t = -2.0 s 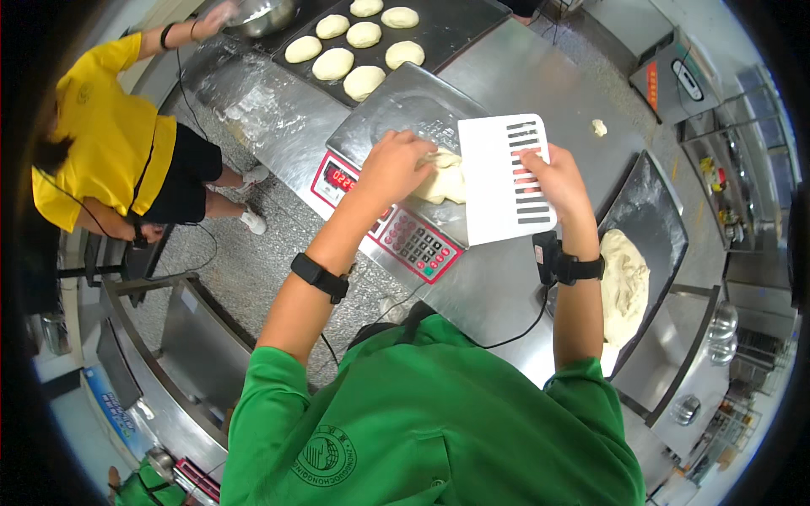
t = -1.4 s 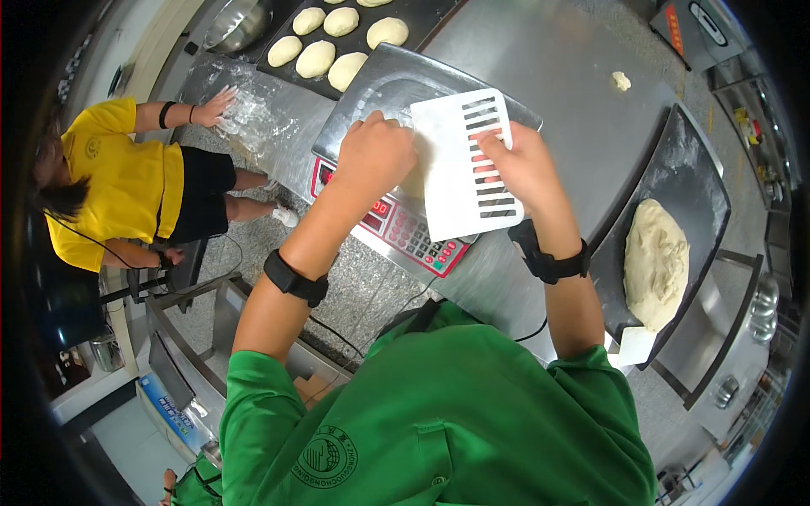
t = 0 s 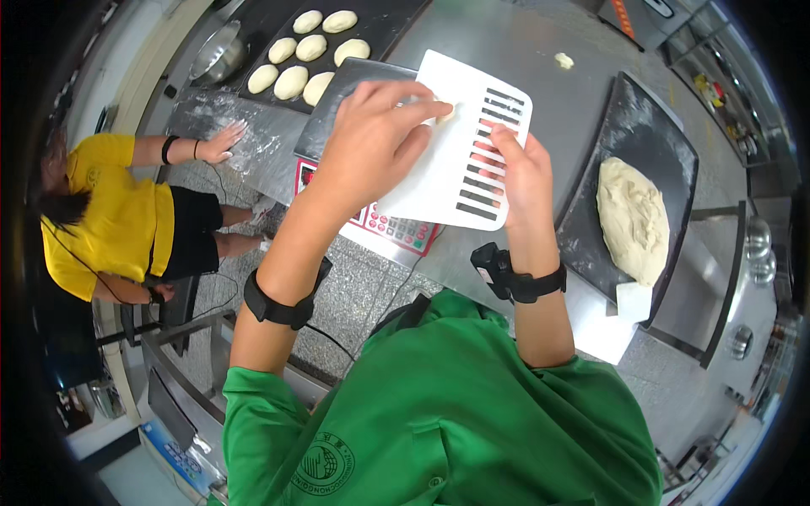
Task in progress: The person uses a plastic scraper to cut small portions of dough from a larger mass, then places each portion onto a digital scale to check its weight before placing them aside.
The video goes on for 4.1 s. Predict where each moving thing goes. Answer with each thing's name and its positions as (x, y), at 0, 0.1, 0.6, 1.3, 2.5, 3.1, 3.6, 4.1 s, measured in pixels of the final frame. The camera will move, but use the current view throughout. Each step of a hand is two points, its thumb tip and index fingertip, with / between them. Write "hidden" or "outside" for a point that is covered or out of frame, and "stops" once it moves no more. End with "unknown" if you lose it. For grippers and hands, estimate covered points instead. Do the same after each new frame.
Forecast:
white slotted plastic scraper: (458, 142) (482, 165) (603, 221) (696, 227) (510, 184) (521, 176) (618, 151) (482, 217)
left hand: (422, 130)/(442, 111) (444, 146)/(461, 127) (568, 215)/(567, 194) (530, 225)/(525, 242) (371, 294)/(366, 298) (317, 282)/(326, 298) (312, 291)/(317, 285) (320, 284)/(323, 280)
right hand: (499, 126)/(486, 125) (527, 157)/(514, 152) (641, 238)/(630, 227) (689, 259)/(694, 247) (543, 199)/(544, 179) (551, 177)/(538, 161) (632, 176)/(634, 151) (504, 223)/(506, 209)

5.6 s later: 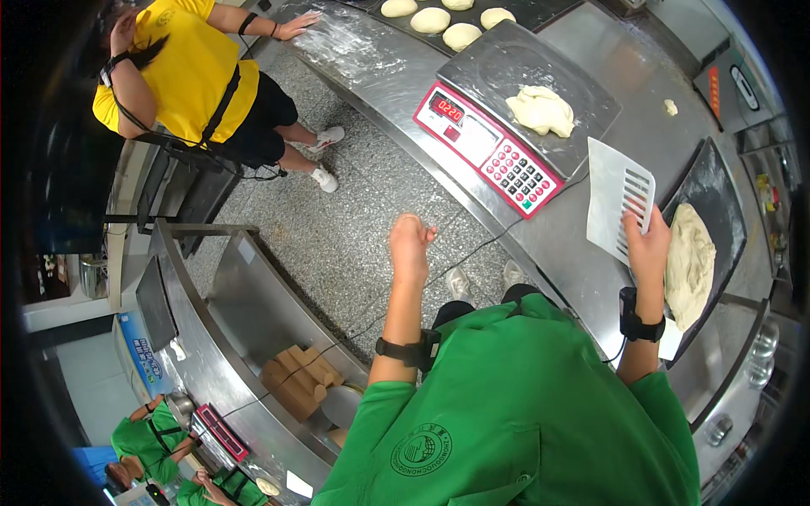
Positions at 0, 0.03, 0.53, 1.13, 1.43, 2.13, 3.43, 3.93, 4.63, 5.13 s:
white slotted plastic scraper: (619, 201) (619, 201) (611, 201) (663, 297) (692, 285) (677, 255) (668, 248) (651, 276) (681, 281) (670, 271)
small dough strip: hidden hidden hidden hidden hidden hidden hidden (629, 263) (649, 271) (649, 271)
left hand: (415, 220)/(415, 230) (415, 220)/(416, 230) (413, 223)/(415, 232) (445, 190)/(439, 201) (475, 203)/(465, 216) (502, 241)/(501, 252) (605, 258)/(605, 239) (610, 246)/(617, 230) (607, 253)/(610, 237) (604, 264)/(609, 247)
right hand: (630, 213)/(633, 200) (630, 214)/(632, 200) (624, 213)/(625, 202) (670, 312)/(674, 308) (702, 289)/(702, 288) (686, 261)/(686, 259) (678, 240)/(678, 246) (664, 265)/(663, 268) (689, 278)/(688, 284) (677, 269)/(677, 272)

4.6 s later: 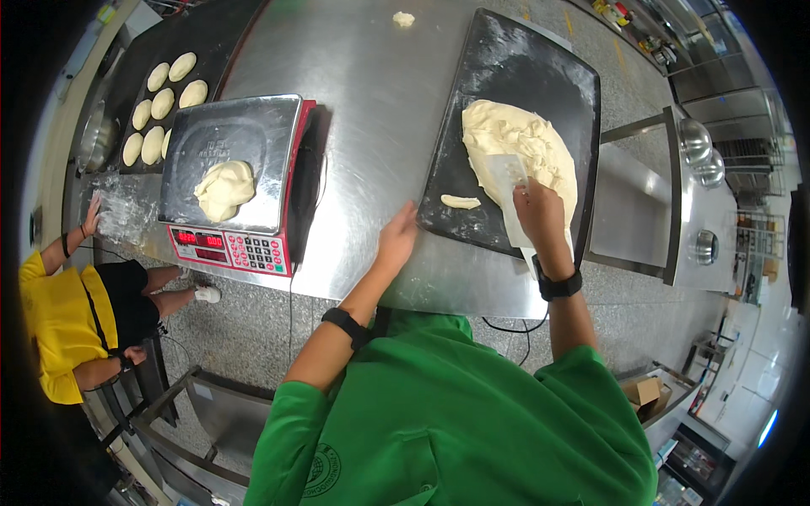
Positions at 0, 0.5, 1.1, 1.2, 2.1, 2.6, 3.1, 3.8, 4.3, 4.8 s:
white slotted plastic scraper: (511, 197) (495, 192) (489, 178) (484, 176) (485, 176) (481, 187) (498, 211) (509, 216) (506, 231) (503, 216)
small dough strip: (461, 201) (461, 201) (461, 201) (461, 201) (461, 201) (461, 201) (467, 216) (476, 224) (471, 249) (459, 206)
small dough strip: hidden hidden hidden (468, 192) (468, 192) (468, 192) (464, 203) (473, 215) (473, 244) (464, 201)
left hand: (411, 225)/(409, 204) (416, 237)/(414, 215) (427, 234)/(424, 213) stops
right hand: (520, 187)/(525, 192) (503, 184)/(506, 186) (495, 166)/(501, 167) (489, 173)/(494, 175) (498, 173)/(501, 173) (489, 177)/(492, 180) (504, 202)/(511, 204) (514, 205)/(517, 199) (506, 215)/(508, 213) (513, 197)/(511, 197)

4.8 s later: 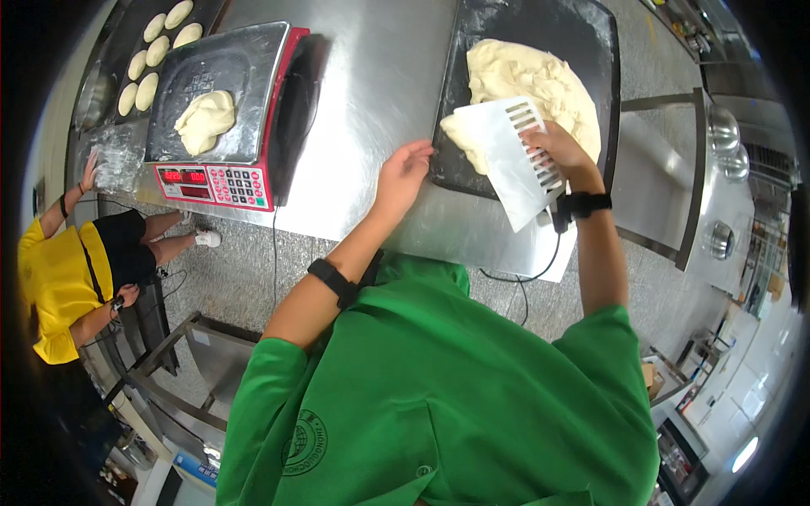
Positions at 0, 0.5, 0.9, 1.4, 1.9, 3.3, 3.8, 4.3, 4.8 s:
white slotted plastic scraper: (511, 157) (259, 76) (163, 116) (149, 76) (175, 68) (142, 113) (193, 124) (187, 101) (160, 95)
small dough strip: (462, 142) (209, 79) (181, 124) hidden hidden hidden hidden hidden hidden
small dough strip: (467, 135) (195, 78) (162, 131) hidden hidden hidden hidden hidden hidden
left hand: (423, 163)/(426, 142) (254, 198)/(251, 177) (228, 242)/(227, 228) (229, 242)/(230, 228) (228, 251)/(229, 237) (183, 264)/(179, 251) (199, 270)/(203, 263) (188, 265)/(192, 267) (172, 271)/(178, 276)
right hand: (524, 137)/(522, 138) (261, 48)/(266, 49) (177, 102)/(180, 99) (149, 69)/(153, 55) (179, 69)/(190, 51) (162, 107)/(157, 101) (220, 120)/(202, 118) (222, 112)/(209, 104) (177, 99)/(181, 87)

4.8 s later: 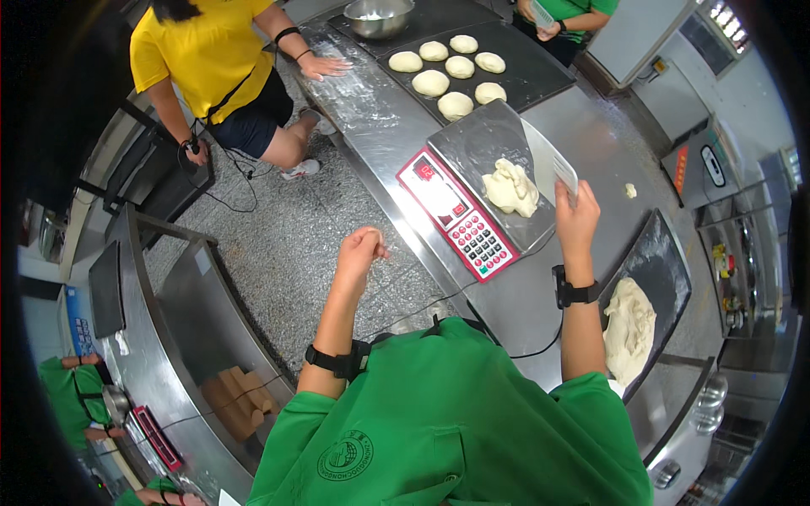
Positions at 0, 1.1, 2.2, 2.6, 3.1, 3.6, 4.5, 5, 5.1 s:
white slotted plastic scraper: (549, 162) hidden (462, 125) (473, 130) (508, 160) (579, 204) (582, 211) stops
left hand: (376, 233)/(381, 244) (296, 301)/(297, 296) (270, 290)/(281, 294) (274, 287)/(278, 292) (290, 278)/(293, 278) (298, 251)/(302, 253) (276, 234)/(291, 245) stops

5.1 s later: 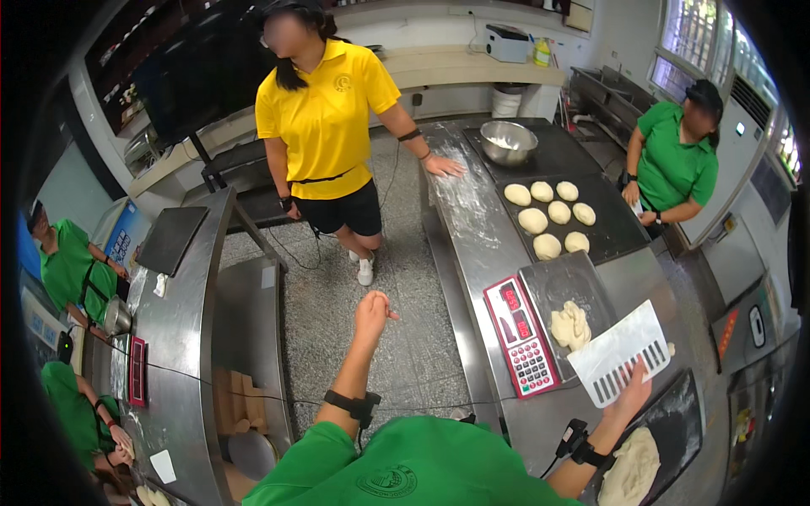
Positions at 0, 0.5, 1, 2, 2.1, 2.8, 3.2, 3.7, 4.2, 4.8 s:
left hand: (380, 296)/(387, 303) (386, 298)/(391, 303) (385, 295)/(391, 303) (385, 299)/(388, 310) (385, 299)/(389, 312) (397, 285)/(402, 297) (429, 287)/(433, 286) (444, 299)/(444, 300) (420, 292)/(424, 311) (450, 303)/(444, 295)

